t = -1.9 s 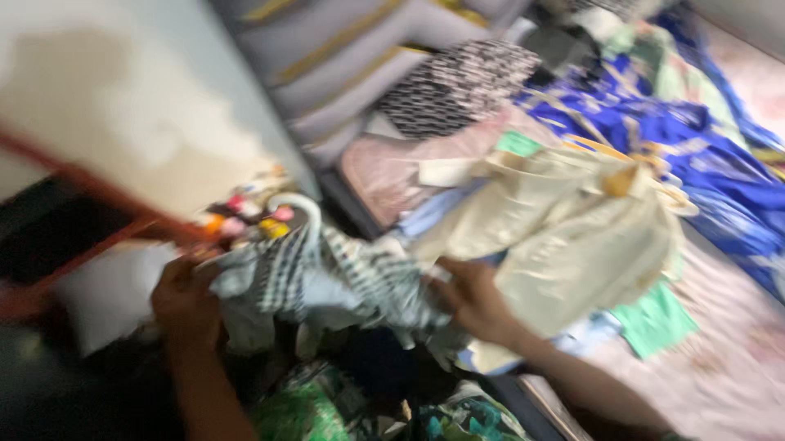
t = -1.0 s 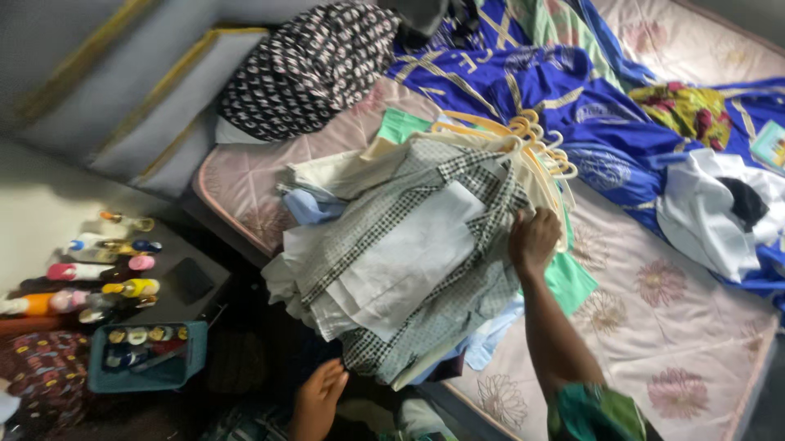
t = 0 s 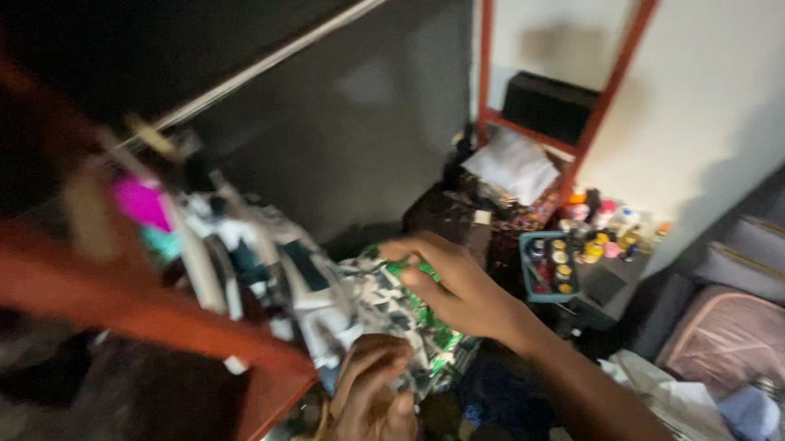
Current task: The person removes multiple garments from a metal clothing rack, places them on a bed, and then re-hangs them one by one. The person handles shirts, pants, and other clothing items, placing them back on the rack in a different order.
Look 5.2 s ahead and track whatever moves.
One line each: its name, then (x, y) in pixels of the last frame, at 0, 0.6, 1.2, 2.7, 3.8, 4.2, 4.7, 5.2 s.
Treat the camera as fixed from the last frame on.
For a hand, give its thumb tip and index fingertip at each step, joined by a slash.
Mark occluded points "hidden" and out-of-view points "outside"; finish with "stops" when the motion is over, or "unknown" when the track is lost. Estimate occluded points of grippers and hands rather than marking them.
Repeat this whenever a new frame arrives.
geometric-print shirt on yellow hanger: (307, 282) (279, 232) (470, 208) outside outside outside outside outside
left hand: (405, 384)/(398, 355) (413, 366)/(398, 338) (500, 324)/(457, 279) outside outside outside outside outside
right hand: (399, 270)/(383, 246) (301, 225)/(305, 211) (547, 205)/(539, 205) outside outside outside outside outside

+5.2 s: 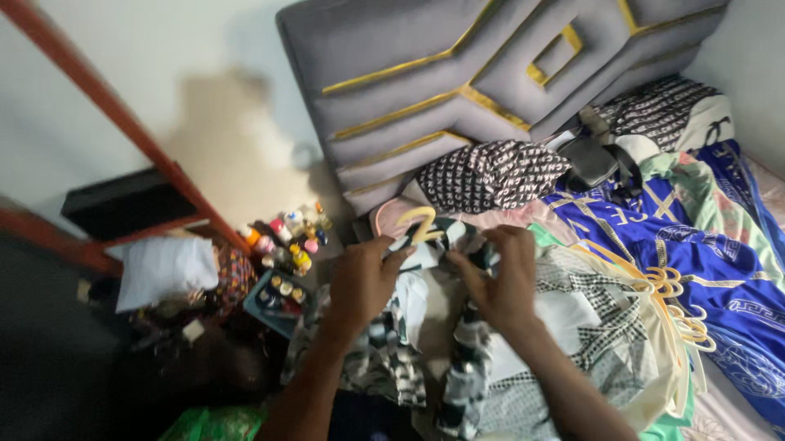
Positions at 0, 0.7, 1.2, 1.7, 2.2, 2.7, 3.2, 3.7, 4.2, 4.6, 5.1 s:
geometric-print shirt on yellow hanger: (411, 331) (405, 316) (403, 330) (399, 321) (400, 314) (374, 342) (405, 403) (382, 391) (116, 285) (50, 234) (101, 260)
left hand: (413, 247)/(396, 247) (397, 256)/(374, 255) (397, 260)/(378, 251) (397, 254)/(373, 238) (377, 243)/(359, 224) (337, 339)/(334, 337) (325, 361)/(326, 354) (232, 356)/(233, 343) outside outside (111, 321)/(89, 313)
right hand: (455, 254)/(483, 228) (449, 214)/(443, 212) (446, 263)/(444, 232) (426, 253)/(431, 236) (445, 246)/(459, 239) (421, 288)/(431, 284) (450, 358)/(461, 351) (424, 345)/(416, 334) (2, 168)/(56, 184) outside (124, 228)/(107, 188)

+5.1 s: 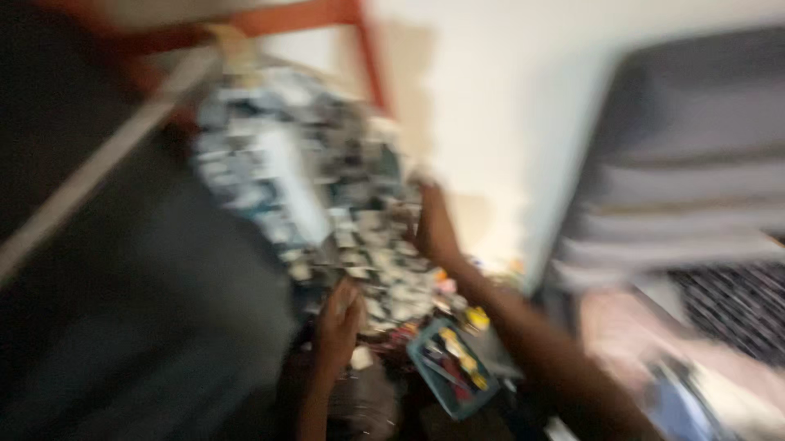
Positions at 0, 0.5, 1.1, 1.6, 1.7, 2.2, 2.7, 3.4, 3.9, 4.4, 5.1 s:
checkered shirt on white hanger: outside outside outside outside outside outside outside outside (248, 432) (177, 257) (178, 263)
left hand: (357, 302)/(342, 282) outside outside outside outside outside (612, 368)/(594, 356) (485, 378)/(475, 368) (168, 300)/(168, 292) (148, 194)/(92, 177) (165, 235)/(132, 215)
right hand: (408, 225)/(417, 185) outside outside outside outside outside outside (662, 431)/(649, 412) (362, 279)/(372, 254) (216, 116)/(231, 116) (216, 144)/(242, 138)

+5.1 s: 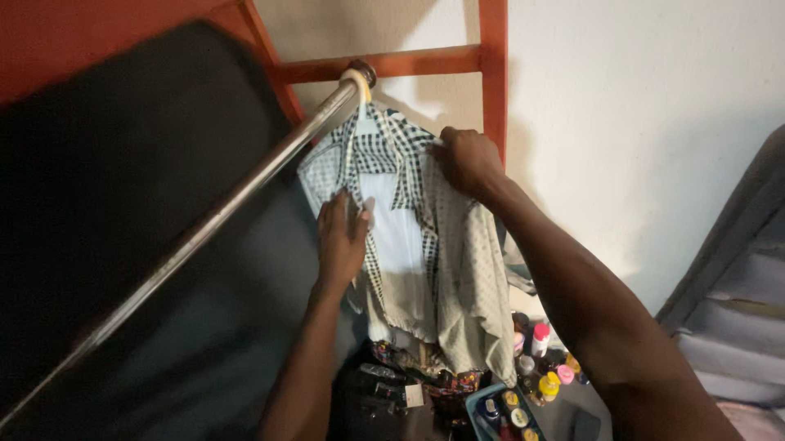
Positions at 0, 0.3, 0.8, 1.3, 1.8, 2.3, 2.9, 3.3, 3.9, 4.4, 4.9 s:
checkered shirt on white hanger: (402, 243) (390, 267) (576, 349) stops
left hand: (366, 214)/(342, 191) (369, 247)/(344, 222) outside outside outside outside outside outside outside outside (445, 360)/(431, 328)
right hand: (430, 147)/(448, 146) (420, 171)/(434, 151) outside unknown

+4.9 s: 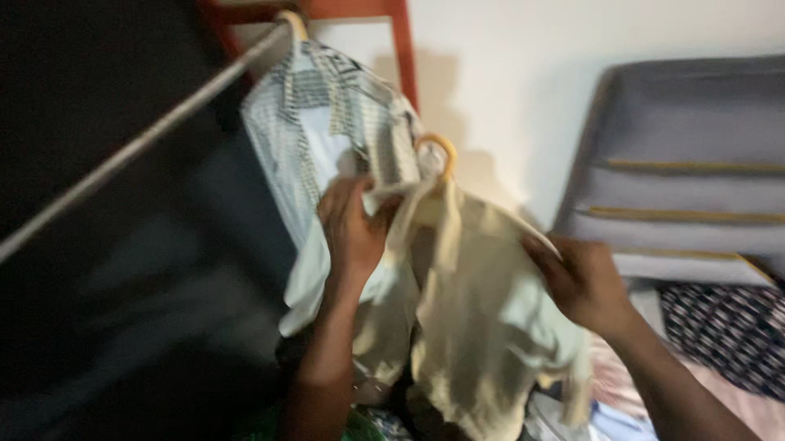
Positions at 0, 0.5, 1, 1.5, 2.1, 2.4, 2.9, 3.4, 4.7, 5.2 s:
cream shirt on yellow hanger: (442, 300) (338, 184) (351, 184) (407, 196) stops
dark trousers on yellow hanger: outside outside outside outside outside outside outside outside (649, 385) (603, 370)
left hand: (387, 205)/(371, 183) (306, 196)/(279, 180) (348, 216)/(328, 204) (457, 282)/(456, 273) outside outside outside (644, 366)/(619, 347) (594, 266)/(603, 241) (585, 258)/(573, 254)
right hand: (531, 245)/(545, 268) (363, 117)/(384, 136) (363, 129)/(377, 131) (487, 357)/(504, 349) outside outside outside outside outside (715, 376)/(756, 398)

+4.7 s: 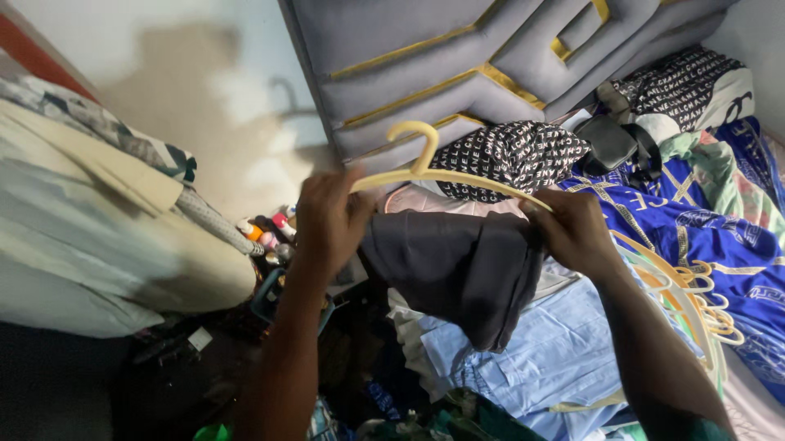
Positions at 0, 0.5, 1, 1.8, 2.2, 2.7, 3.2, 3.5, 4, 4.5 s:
dark trousers on yellow hanger: (454, 267) (426, 273) (409, 250) (402, 297) (298, 356) (113, 390) (81, 349) (18, 276) hidden hidden
left hand: (371, 195)/(365, 169) (360, 192)/(351, 193) (334, 206)/(325, 214) (326, 216)/(324, 222) (195, 298)/(195, 303) outside (50, 331)/outside (139, 291)/(107, 294) (327, 315)/(321, 293) (372, 353)/(379, 333)
right hand: (527, 204)/(541, 222) (492, 218)/(518, 216) (442, 223)/(435, 222) (466, 249)/(470, 257) (387, 270)/(385, 266) (74, 267)/(89, 274) (21, 241)/(42, 240) (134, 244)/(147, 231) (424, 375)/(423, 372) (483, 345)/(502, 352)

